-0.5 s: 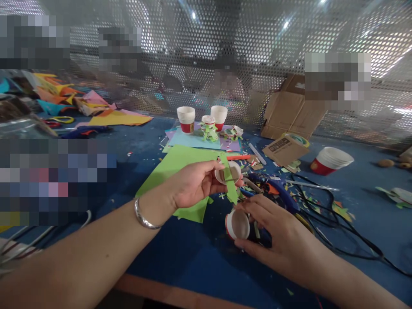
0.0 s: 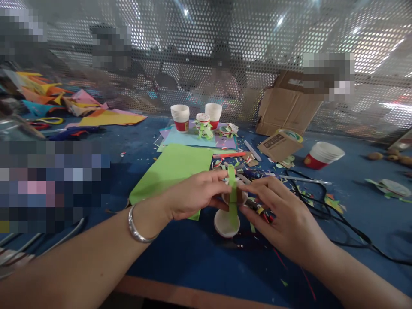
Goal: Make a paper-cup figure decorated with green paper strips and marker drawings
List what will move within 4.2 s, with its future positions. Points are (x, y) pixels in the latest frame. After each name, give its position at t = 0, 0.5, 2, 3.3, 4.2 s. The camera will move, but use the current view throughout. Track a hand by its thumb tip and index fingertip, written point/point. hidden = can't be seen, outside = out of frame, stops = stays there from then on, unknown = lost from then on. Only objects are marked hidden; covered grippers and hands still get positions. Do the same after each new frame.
shallow white cup bottom: (234, 192) (237, 199) (242, 217) stops
green paper strip with cardboard piece: (232, 196) (237, 200) (219, 169) (227, 166) (252, 193)
scissors with red and yellow handles: hidden hidden (269, 215) hidden (276, 209)
left hand: (241, 187)/(244, 189) (237, 191)/(236, 177) (227, 164)/(224, 163) (230, 163)/(227, 165) (256, 190)/(234, 187)
right hand: (247, 205)/(239, 190) (247, 206)/(244, 197) (290, 219)/(285, 218) unknown

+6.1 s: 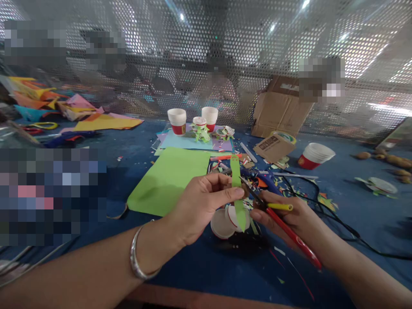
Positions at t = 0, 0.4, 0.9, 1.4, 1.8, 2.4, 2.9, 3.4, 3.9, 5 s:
green paper strip with cardboard piece: (238, 191) (236, 191) (236, 188) (237, 188) (238, 188) (239, 175) (231, 184) (229, 194) (229, 196) (230, 180)
scissors with red and yellow handles: (270, 210) (269, 211) (266, 210) (265, 211) (266, 211) (274, 198) (269, 200) (262, 211) (263, 214) (267, 207)
left hand: (252, 189)/(237, 192) (249, 189)/(237, 191) (249, 188)/(237, 191) (252, 189)/(237, 192) (253, 189)/(238, 191) (244, 181)/(239, 186) (238, 188)/(237, 185) (248, 204)/(249, 202) (248, 208)/(255, 202) (241, 184)/(231, 196)
right hand: (251, 211)/(256, 215) (249, 210)/(263, 220) (246, 210)/(260, 220) (244, 212)/(253, 216) (245, 210)/(257, 218) (252, 199)/(260, 202) (252, 202)/(261, 200) (246, 216)/(253, 212) (247, 218)/(259, 221) (249, 211)/(263, 214)

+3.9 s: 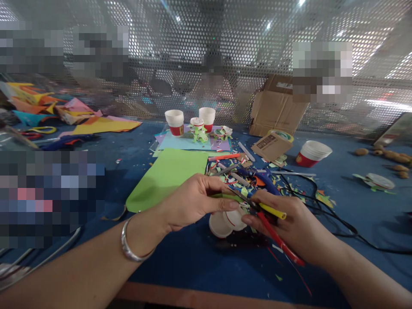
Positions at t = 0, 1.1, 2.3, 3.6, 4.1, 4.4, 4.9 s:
green paper strip with cardboard piece: (225, 196) (227, 180) (233, 190) (237, 192) (233, 189) (232, 185) (237, 186)
scissors with red and yellow handles: (260, 212) (264, 206) (265, 204) (269, 210) (271, 202) (267, 202) (264, 206)
left hand: (244, 207)/(251, 201) (237, 183)/(228, 195) (246, 195)/(238, 196) (251, 206)/(244, 211) (245, 194)/(246, 190) (239, 188)/(239, 185) (232, 187)/(229, 177)
right hand: (244, 217)/(256, 219) (246, 210)/(261, 213) (247, 212)/(255, 196) (253, 212)/(264, 217) (252, 205)/(266, 205) (262, 201)/(264, 196) (267, 209)/(262, 189)

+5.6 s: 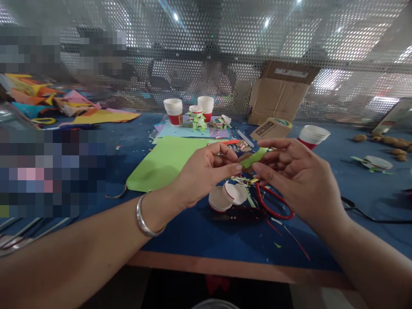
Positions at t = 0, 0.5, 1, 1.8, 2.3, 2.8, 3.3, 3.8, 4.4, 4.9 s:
deep white cup bottom with red band: (220, 199) (220, 199) (220, 199) (220, 199) (220, 199) (220, 199) (220, 199) (221, 200) (240, 167) (243, 166)
shallow white cup bottom: (235, 191) (235, 191) (233, 184) (236, 167) (235, 167) (239, 152) (231, 145) (222, 138) (226, 158) (227, 164)
green paper strip with cardboard piece: (252, 160) (255, 162) (247, 180) (242, 179) (241, 174) (237, 159) (229, 150) (221, 144) (228, 153) (228, 156)
left hand: (250, 168)/(236, 162) (240, 183)/(217, 188) (227, 181)/(216, 188) (243, 179)/(237, 158) (246, 176)/(233, 148) (233, 155)/(222, 145) (227, 151)/(219, 143) (218, 141)/(211, 140) (235, 161)/(229, 159) (241, 173)/(240, 165)
right hand: (253, 163)/(257, 148) (264, 159)/(268, 141) (251, 173)/(248, 159) (248, 178)/(244, 163) (248, 175)/(245, 157) (247, 171)/(253, 154) (249, 169)/(253, 155) (218, 210)/(216, 189) (238, 178)/(240, 156) (242, 175)/(243, 156)

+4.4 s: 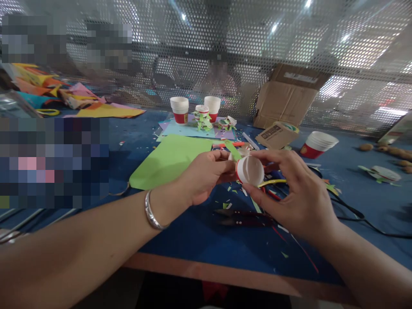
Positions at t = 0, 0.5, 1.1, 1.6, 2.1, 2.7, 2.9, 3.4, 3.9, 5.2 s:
deep white cup bottom with red band: (250, 171) (252, 169) (253, 171) (253, 172) (252, 172) (252, 172) (252, 172) (253, 173) (255, 173) (247, 158)
shallow white cup bottom: (234, 160) (235, 166) (239, 166) (239, 168) (238, 170) (239, 170) (239, 169) (240, 168) (243, 175) (238, 166)
green paper strip with cardboard piece: (236, 155) (237, 158) (243, 171) (247, 180) (246, 183) (248, 187) (249, 188) (250, 188) (254, 189) (248, 177)
left hand: (244, 164)/(238, 161) (250, 177)/(249, 168) (251, 174)/(250, 171) (247, 178)/(249, 177) (250, 180)/(250, 173) (252, 183)/(249, 181) (253, 181)/(252, 179) (255, 177)/(257, 177) (260, 172)/(262, 176) (243, 152)/(247, 151)
right hand: (247, 182)/(251, 159) (251, 179)/(253, 159) (252, 182)/(252, 160) (254, 183)/(250, 163) (254, 184)/(249, 164) (253, 181)/(248, 164) (254, 183)/(249, 165) (253, 183)/(247, 163) (248, 183)/(248, 164) (254, 182)/(252, 171)

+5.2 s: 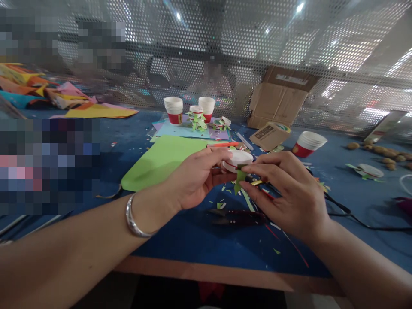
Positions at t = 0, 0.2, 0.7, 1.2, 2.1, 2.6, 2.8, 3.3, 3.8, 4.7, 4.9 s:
deep white cup bottom with red band: (239, 158) (238, 157) (238, 152) (246, 162) (243, 174) (246, 183) (247, 183) (243, 186) (248, 187) (235, 166) (233, 159)
green paper strip with cardboard piece: (240, 177) (241, 176) (247, 172) (253, 181) hidden hidden hidden (218, 194) (223, 192) (257, 169) (249, 164)
left hand: (235, 152)/(239, 151) (235, 152)/(232, 148) (237, 152)/(233, 146) (249, 168)/(231, 139) (249, 175)/(242, 172) (250, 192)/(240, 175) (252, 191)/(241, 176) (252, 167)/(240, 175) (253, 171)/(246, 176) (246, 167)/(245, 163) (240, 165)/(236, 145)
right hand: (246, 182)/(244, 171) (251, 180)/(242, 171) (260, 168)/(256, 162) (256, 161)/(254, 157) (251, 178)/(258, 173) (255, 186)/(260, 182) (258, 186)/(263, 183) (256, 186)/(253, 184) (255, 176)/(264, 180) (251, 172)/(251, 168) (254, 168)/(253, 176)

